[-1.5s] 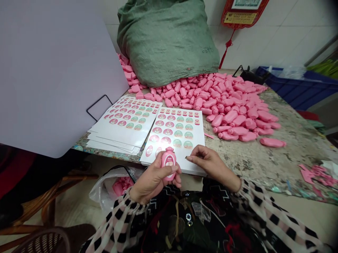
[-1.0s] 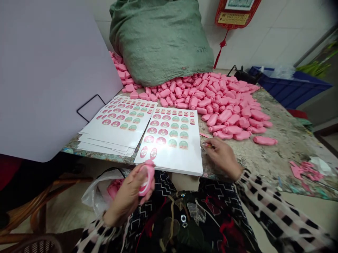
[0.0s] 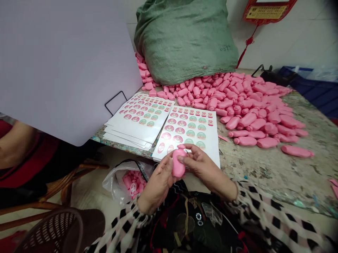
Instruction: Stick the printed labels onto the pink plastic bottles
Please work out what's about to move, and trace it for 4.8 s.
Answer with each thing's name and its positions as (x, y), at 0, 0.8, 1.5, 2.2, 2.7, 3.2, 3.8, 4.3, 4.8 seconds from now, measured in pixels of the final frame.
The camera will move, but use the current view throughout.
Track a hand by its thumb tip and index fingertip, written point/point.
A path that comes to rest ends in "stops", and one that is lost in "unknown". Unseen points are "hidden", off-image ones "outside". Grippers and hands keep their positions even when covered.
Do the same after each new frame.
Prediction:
pink plastic bottle: (179, 162) (167, 165) (169, 168) (170, 170) stops
small metal blade: hidden (177, 147) (175, 145) (175, 146) (175, 148) (174, 151) (173, 152) (174, 146) (174, 149)
left hand: (173, 160)/(178, 153) (172, 167)/(173, 155) (171, 171)/(176, 156) stops
right hand: (179, 158)/(178, 148) (179, 145)/(179, 146) (176, 145)/(178, 146) (176, 145)/(178, 146) (177, 147)/(177, 148) (176, 151)/(177, 153) (174, 152)/(174, 154) (175, 146)/(176, 147) (176, 149)/(177, 150)

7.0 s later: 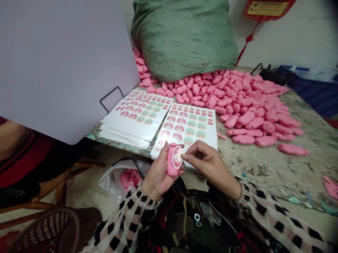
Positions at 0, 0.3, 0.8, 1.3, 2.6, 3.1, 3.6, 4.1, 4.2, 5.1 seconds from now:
pink plastic bottle: (244, 139) (244, 139) (244, 139) (244, 139) (240, 138) (182, 160) (163, 183) (144, 162) (150, 167) hidden
small metal blade: hidden hidden hidden (187, 161) (241, 142) (214, 152) (176, 166) (174, 157) (174, 155) (172, 143)
left hand: (168, 143)/(181, 147) (171, 143)/(185, 146) (170, 142)/(185, 145) (181, 151)/(181, 147) (134, 175)/(134, 169) (170, 158)/(173, 149) (168, 164)/(168, 161) (154, 159)/(151, 147) (157, 164)/(158, 150) (160, 174)/(169, 155)
right hand: (185, 156)/(188, 158) (185, 159)/(187, 161) (185, 159)/(187, 161) (191, 157)/(193, 160) (243, 144)/(241, 138) (182, 158)/(180, 148) (177, 168)/(174, 165) (195, 165)/(193, 154) (197, 166)/(195, 155) (174, 141)/(175, 143)

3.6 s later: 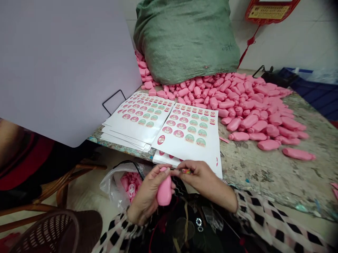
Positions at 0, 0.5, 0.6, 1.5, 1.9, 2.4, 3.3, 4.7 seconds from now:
pink plastic bottle: (164, 188) (146, 166) (152, 171) hidden hidden hidden hidden hidden
small metal blade: (177, 170) (175, 160) (175, 158) (173, 146) (172, 145) (172, 146) (172, 147) (170, 150)
left hand: (169, 168)/(169, 165) (155, 162)/(152, 150) (158, 168)/(160, 154) (161, 178)/(170, 158) (162, 175)/(172, 156) stops
right hand: (179, 172)/(175, 169) (197, 169)/(195, 158) (199, 170)/(197, 158) (176, 145)/(176, 146) (174, 144)/(176, 145) (174, 145)/(175, 147) (173, 147)/(174, 148) (172, 151)/(171, 153)

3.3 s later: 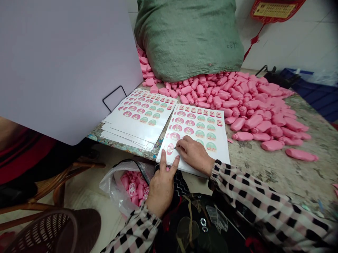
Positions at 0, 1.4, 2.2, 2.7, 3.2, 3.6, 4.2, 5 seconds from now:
pink oval label: (170, 149) (170, 149) (170, 149) (170, 149) (170, 149) (170, 149) (169, 147) (193, 157)
left hand: (166, 175)/(178, 157) (167, 175)/(178, 157) (167, 175)/(178, 157) (167, 176)/(179, 157) (167, 176)/(178, 157) (167, 175)/(178, 157) (167, 176)/(179, 157) (167, 190)/(161, 171)
right hand: (178, 147)/(178, 148) (177, 151)/(175, 152) (177, 145)/(176, 146) (179, 144)/(178, 146) (178, 148)/(178, 150) (174, 146)/(178, 149) (173, 143)/(178, 143) (196, 156)/(199, 159)

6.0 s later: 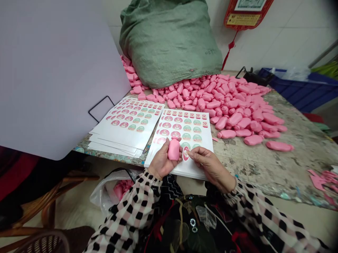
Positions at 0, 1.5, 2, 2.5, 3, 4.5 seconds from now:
pink oval label: (185, 153) (177, 151) (179, 151) (176, 151) (175, 149) hidden
small metal blade: hidden hidden hidden (185, 147) hidden (196, 142)
left hand: (170, 140)/(182, 140) (172, 139)/(184, 140) (186, 159)/(185, 141) (184, 157)/(182, 147) (184, 159)/(181, 149) (136, 189)/(133, 186)
right hand: (190, 153)/(192, 157) (181, 150)/(184, 152) (182, 151)/(185, 153) (186, 148)/(188, 147) (173, 148)/(176, 138) (196, 142)/(195, 142)

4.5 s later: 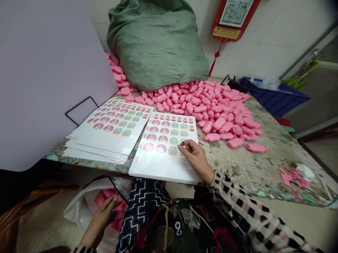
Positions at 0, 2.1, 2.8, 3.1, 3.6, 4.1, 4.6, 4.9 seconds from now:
pink plastic bottle: (212, 137) (212, 137) (196, 146) (171, 178) (177, 159) (191, 146) stops
white sticker sheet: (167, 145) (112, 124) stops
small metal blade: (182, 146) (211, 151) (205, 146) (202, 144) (198, 141) (194, 133) stops
left hand: (120, 199)/(117, 195) (94, 142)/(94, 140) (144, 169)/(146, 161) (173, 169)/(178, 163) (186, 165)/(182, 162) (194, 151)/(194, 140) stops
right hand: (182, 146)/(182, 147) (215, 153)/(208, 148) (198, 146)/(195, 137) (173, 179)/(170, 167) (203, 143)/(200, 144) (197, 132)/(196, 134) stops

